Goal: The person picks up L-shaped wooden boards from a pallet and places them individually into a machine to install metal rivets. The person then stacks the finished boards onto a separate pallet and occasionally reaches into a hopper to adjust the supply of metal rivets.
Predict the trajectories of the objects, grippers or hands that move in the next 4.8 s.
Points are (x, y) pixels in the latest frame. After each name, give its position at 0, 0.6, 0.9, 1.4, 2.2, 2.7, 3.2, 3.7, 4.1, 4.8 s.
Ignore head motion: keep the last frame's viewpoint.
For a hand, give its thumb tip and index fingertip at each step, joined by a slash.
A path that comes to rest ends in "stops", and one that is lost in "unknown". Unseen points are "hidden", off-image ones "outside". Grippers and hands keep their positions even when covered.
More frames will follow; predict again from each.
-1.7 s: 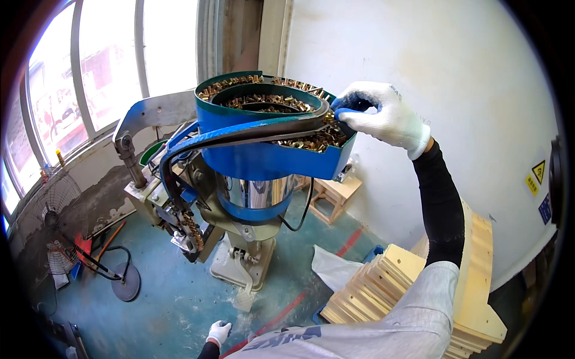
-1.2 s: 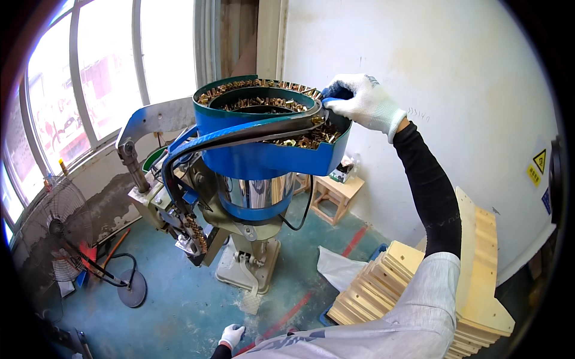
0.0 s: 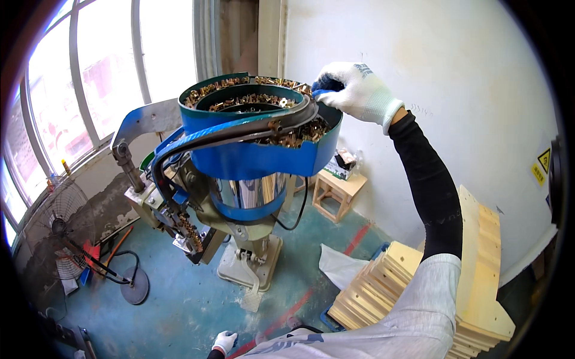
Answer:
left hand: (236, 334)/(236, 336) (249, 319)/(249, 321) (245, 317)/(245, 319) (242, 319)/(243, 320) outside outside unknown
right hand: (321, 96)/(320, 90) (318, 99)/(310, 88) (314, 98)/(306, 87) (316, 109)/(309, 95) (219, 297)/(204, 286) (234, 353)/(234, 352) outside unknown

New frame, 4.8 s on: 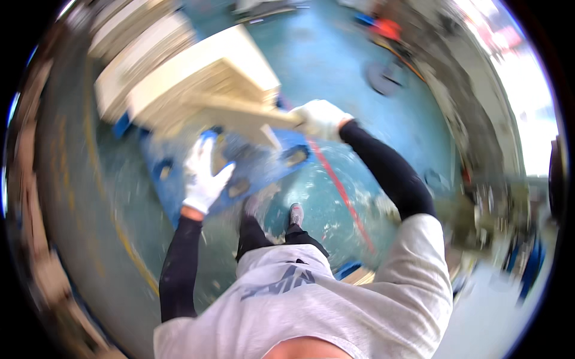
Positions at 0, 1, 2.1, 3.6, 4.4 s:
L-shaped wooden board: (241, 115) (401, 165) (428, 221) (486, 195) (490, 192)
left hand: (234, 169)/(216, 141) (418, 106)/(414, 102) (432, 222)/(434, 216) (478, 156)/(478, 159) (480, 164)/(480, 167)
right hand: (299, 131)/(296, 125) (401, 239)/(385, 237) (343, 225)/(347, 243) (435, 229)/(432, 230) (442, 232)/(439, 233)

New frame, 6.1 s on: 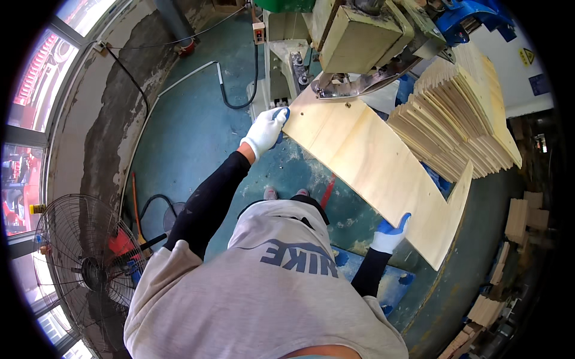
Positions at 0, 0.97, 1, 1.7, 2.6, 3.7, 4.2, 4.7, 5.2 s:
L-shaped wooden board: (388, 175) (385, 173) (386, 173) (391, 170) (358, 169) (341, 136) (340, 138) (340, 140) (315, 170)
left hand: (286, 112)/(288, 112) (288, 101)/(287, 113) (291, 98)/(289, 111) (299, 95)/(298, 105) (203, 144)/(212, 153) (222, 133)/(242, 128) (261, 125)/(266, 122) (255, 118)/(258, 112) (216, 161)/(219, 153)
right hand: (411, 215)/(408, 203) (409, 222)/(407, 209) (410, 221)/(407, 208) (411, 218)/(409, 206) (379, 203)/(371, 189) (354, 169)/(351, 159) (358, 175)/(353, 164) (430, 213)/(427, 205) (418, 206)/(414, 206)

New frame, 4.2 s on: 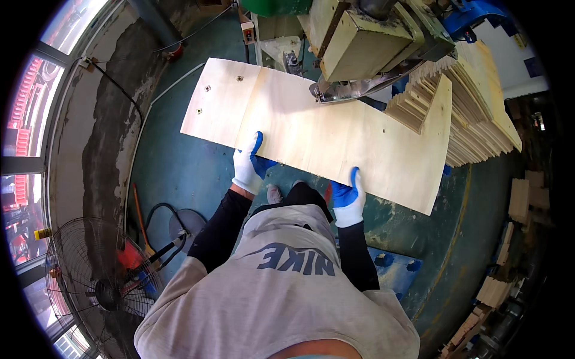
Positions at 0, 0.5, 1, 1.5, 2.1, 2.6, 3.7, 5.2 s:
L-shaped wooden board: (341, 138) (341, 139) (319, 172) (296, 141) (296, 136) (297, 131) (306, 129) (239, 137)
left hand: (259, 133)/(264, 128) (252, 126)/(255, 119) (217, 174)/(219, 165) (177, 139)/(180, 131) (186, 131)/(185, 123) (190, 125)/(189, 117) (235, 136)/(237, 128) (175, 148)/(166, 140)
right hand: (361, 173)/(355, 162) (434, 203)/(430, 195) (422, 197)/(418, 197) (394, 167)/(391, 167) (401, 157)/(398, 159) (397, 152)/(394, 150) (409, 134)/(404, 131) (321, 136)/(316, 139)

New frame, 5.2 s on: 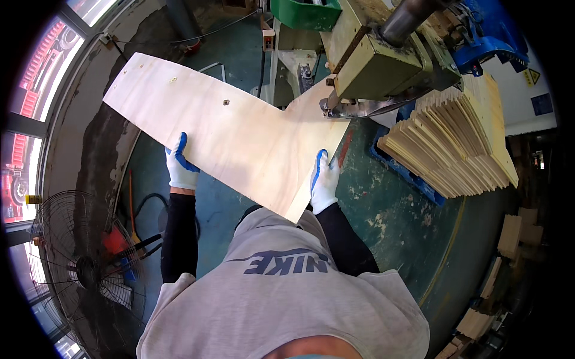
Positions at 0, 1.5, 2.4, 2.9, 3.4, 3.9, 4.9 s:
L-shaped wooden board: (247, 139) (181, 158) (179, 152) (193, 209) (389, 224) (477, 163) (500, 138)
left hand: (183, 139)/(175, 130) (142, 155)/(144, 149) (142, 156)/(141, 147) (152, 204)/(153, 199) (339, 199)/(342, 201) (457, 154)/(455, 141) (479, 117)/(477, 107)
right hand: (324, 151)/(319, 153) (301, 128)/(292, 128) (300, 128)/(292, 132) (309, 184)/(303, 174) (458, 217)/(457, 213) (490, 222)/(499, 222) (506, 140)/(508, 140)

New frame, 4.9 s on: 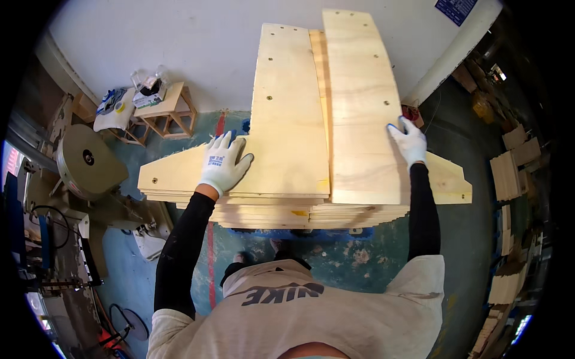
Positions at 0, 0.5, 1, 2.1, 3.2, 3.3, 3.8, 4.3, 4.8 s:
L-shaped wooden board: (366, 135) (351, 130) (247, 197) stops
left hand: (250, 156)/(240, 140) (250, 156)/(241, 140) (229, 290)/(225, 286) outside outside outside outside outside (128, 357)/(127, 349)
right hand: (390, 126)/(402, 118) (359, 123)/(377, 109) (241, 218)/(231, 210) outside/(187, 357) outside outside outside (159, 313)/(158, 314) (215, 348)/(209, 332)

